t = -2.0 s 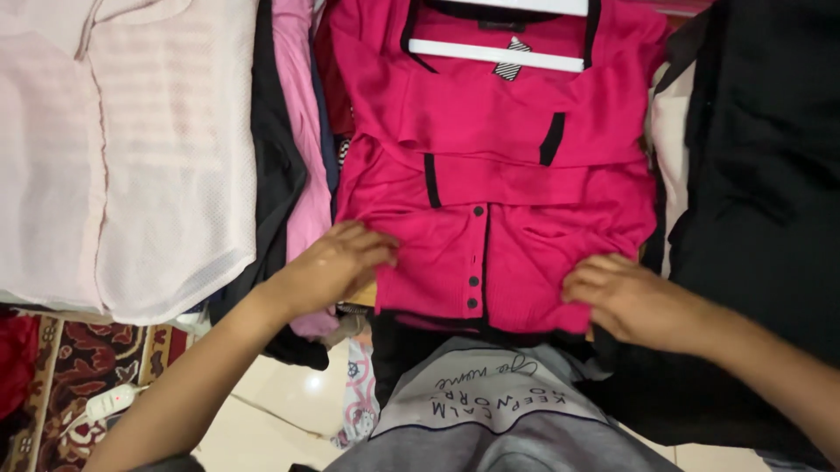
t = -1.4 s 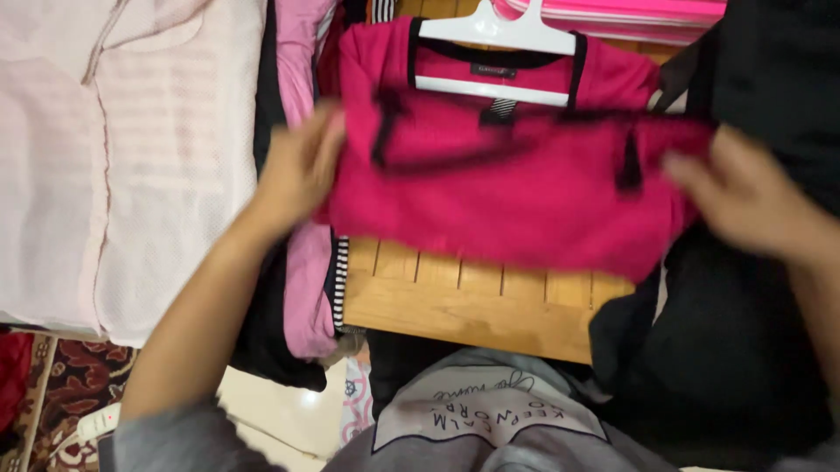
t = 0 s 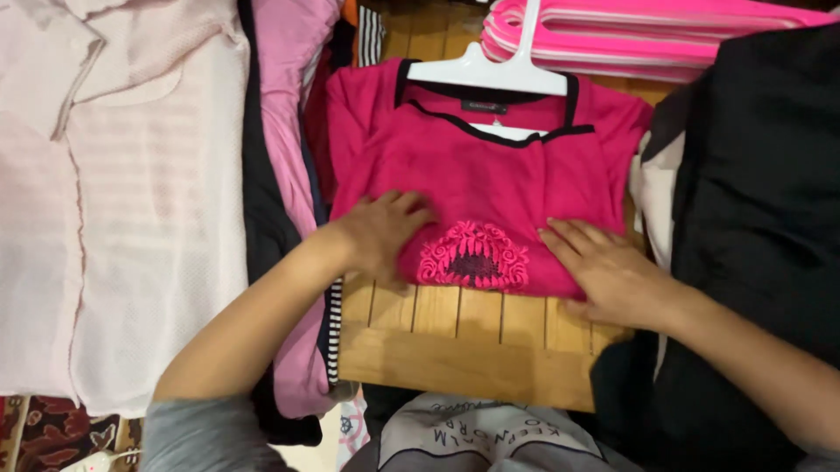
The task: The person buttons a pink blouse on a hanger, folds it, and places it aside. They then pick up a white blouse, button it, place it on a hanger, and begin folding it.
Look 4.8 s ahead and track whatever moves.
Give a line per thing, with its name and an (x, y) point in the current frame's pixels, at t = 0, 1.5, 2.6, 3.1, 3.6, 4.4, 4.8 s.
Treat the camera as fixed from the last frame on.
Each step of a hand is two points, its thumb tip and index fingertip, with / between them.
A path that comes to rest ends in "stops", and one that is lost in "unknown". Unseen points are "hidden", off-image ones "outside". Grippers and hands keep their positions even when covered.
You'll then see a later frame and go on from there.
magenta blouse on white hanger: (486, 184) (459, 139) outside outside outside outside outside
left hand: (400, 291)/(435, 219) (318, 72)/(319, 71) outside (836, 26)/outside outside outside outside
right hand: (563, 300)/(542, 230) (583, 112)/(575, 124) unknown

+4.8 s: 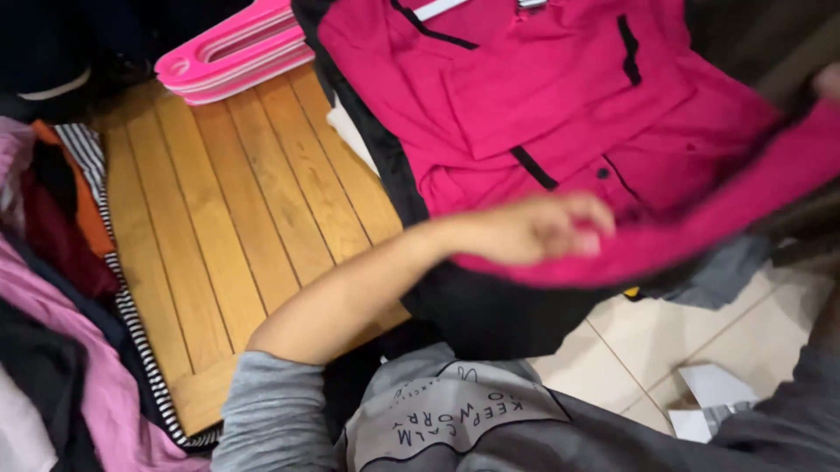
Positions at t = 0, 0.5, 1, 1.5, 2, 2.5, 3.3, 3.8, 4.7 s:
magenta blouse on white hanger: (577, 131) (560, 153) (553, 134) (565, 135) (556, 137) (527, 102) (531, 101) (455, 33) (455, 33)
left hand: (588, 244)/(585, 253) (498, 222)/(498, 203) (480, 100)/(478, 93) (443, 30)/(419, 33) (437, 22)/outside outside outside (291, 37)/(278, 8) outside
right hand: (764, 127)/(762, 123) (651, 119)/(654, 109) (606, 6)/outside (625, 44)/(654, 14) outside unknown

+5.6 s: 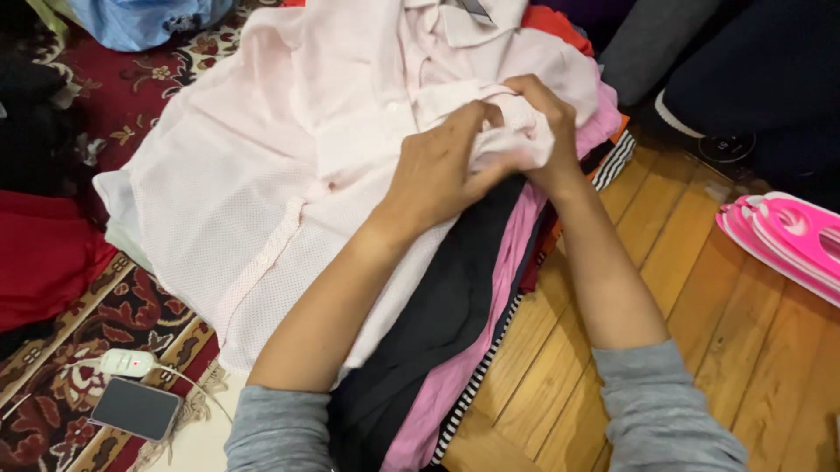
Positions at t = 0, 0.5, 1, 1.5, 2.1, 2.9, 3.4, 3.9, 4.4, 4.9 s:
pale pinkish-white blouse: (328, 164) (325, 146) (470, 264) (622, 408) (635, 404) (628, 413) (622, 404) (616, 398) (617, 393) (630, 383)
left hand: (494, 147)/(483, 113) (369, 123)/(372, 118) (527, 376)/(531, 330) (698, 336)/(710, 318) (726, 301)/(740, 290) (714, 306)/(717, 291) (713, 315)/(719, 298) (706, 302)/(713, 290) (705, 307)/(715, 296) (684, 252)/(695, 241)
right hand: (491, 112)/(500, 96) (521, 120)/(515, 94) (742, 323)/(713, 308) (787, 403)/(771, 342) (748, 310)/(736, 293) (727, 317)/(728, 305) (715, 318)/(718, 312) (709, 309)/(703, 301) (760, 295)/(763, 283) (779, 302)/(790, 278)

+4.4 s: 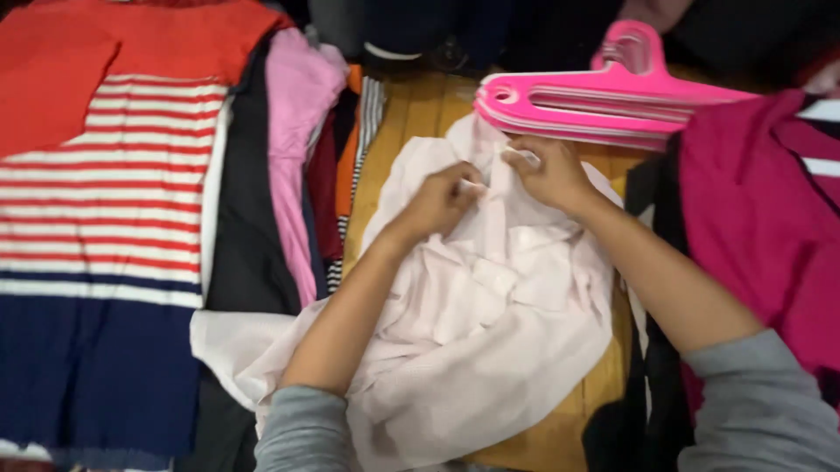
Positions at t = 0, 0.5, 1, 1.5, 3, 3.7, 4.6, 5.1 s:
left hand: (478, 193)/(480, 180) (434, 159)/(436, 146) (464, 175)/(468, 167) (472, 173)/(475, 160) (476, 188)/(479, 178) (479, 185)/(482, 171) (478, 179)/(484, 169) (399, 159)/(416, 145)
right hand: (511, 162)/(510, 151) (517, 162)/(518, 138) (492, 186)/(478, 166) (493, 179)/(482, 166) (497, 188)/(485, 173) (484, 184)/(483, 177) (487, 180)/(486, 174) (522, 181)/(519, 170)

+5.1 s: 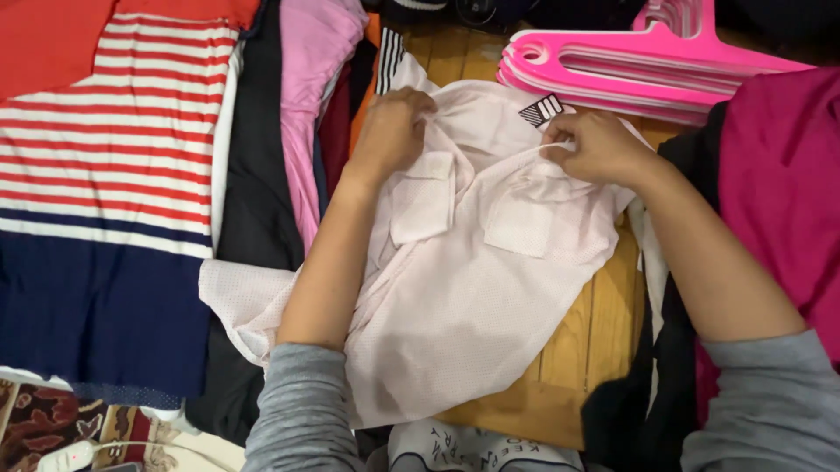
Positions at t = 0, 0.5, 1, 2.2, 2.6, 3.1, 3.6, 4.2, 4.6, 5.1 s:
pale pinkish-white blouse: (466, 256) (476, 253) (463, 245) (467, 249) (470, 250) (461, 243) (467, 238) (467, 233) stops
left hand: (420, 122)/(439, 108) (476, 190)/(475, 179) (483, 161)/(488, 144) (485, 162)/(489, 147) (491, 156)/(496, 142) (442, 143)/(439, 131) (483, 201)/(483, 183) (479, 174)/(485, 166) (481, 158)/(488, 147) (482, 162)/(489, 149)
right hand: (547, 153)/(544, 141) (519, 190)/(512, 183) (539, 139)/(527, 137) (493, 168)/(494, 156) (498, 161)/(497, 156) (548, 153)/(548, 140) (507, 197)/(504, 175) (512, 168)/(497, 152) (500, 160)/(491, 148) (491, 165)/(491, 163)

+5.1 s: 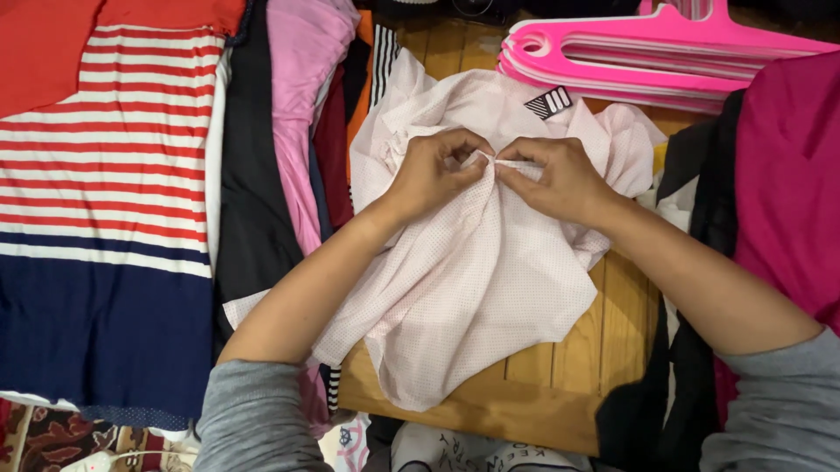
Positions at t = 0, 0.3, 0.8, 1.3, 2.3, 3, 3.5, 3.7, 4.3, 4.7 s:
left hand: (486, 163)/(493, 150) (494, 166)/(495, 149) (453, 134)/(449, 131) (460, 193)/(456, 177) (467, 122)/(474, 128) (485, 171)/(489, 155) (485, 171)/(491, 156) (489, 168)/(495, 153) (490, 179)/(494, 167) (420, 173)/(427, 160)
right hand: (496, 166)/(496, 164) (499, 164)/(496, 160) (532, 150)/(531, 148) (509, 197)/(496, 159) (499, 168)/(495, 151) (500, 177)/(494, 161) (496, 174)/(496, 162) (498, 168)/(498, 157) (511, 165)/(509, 154) (520, 217)/(512, 197)

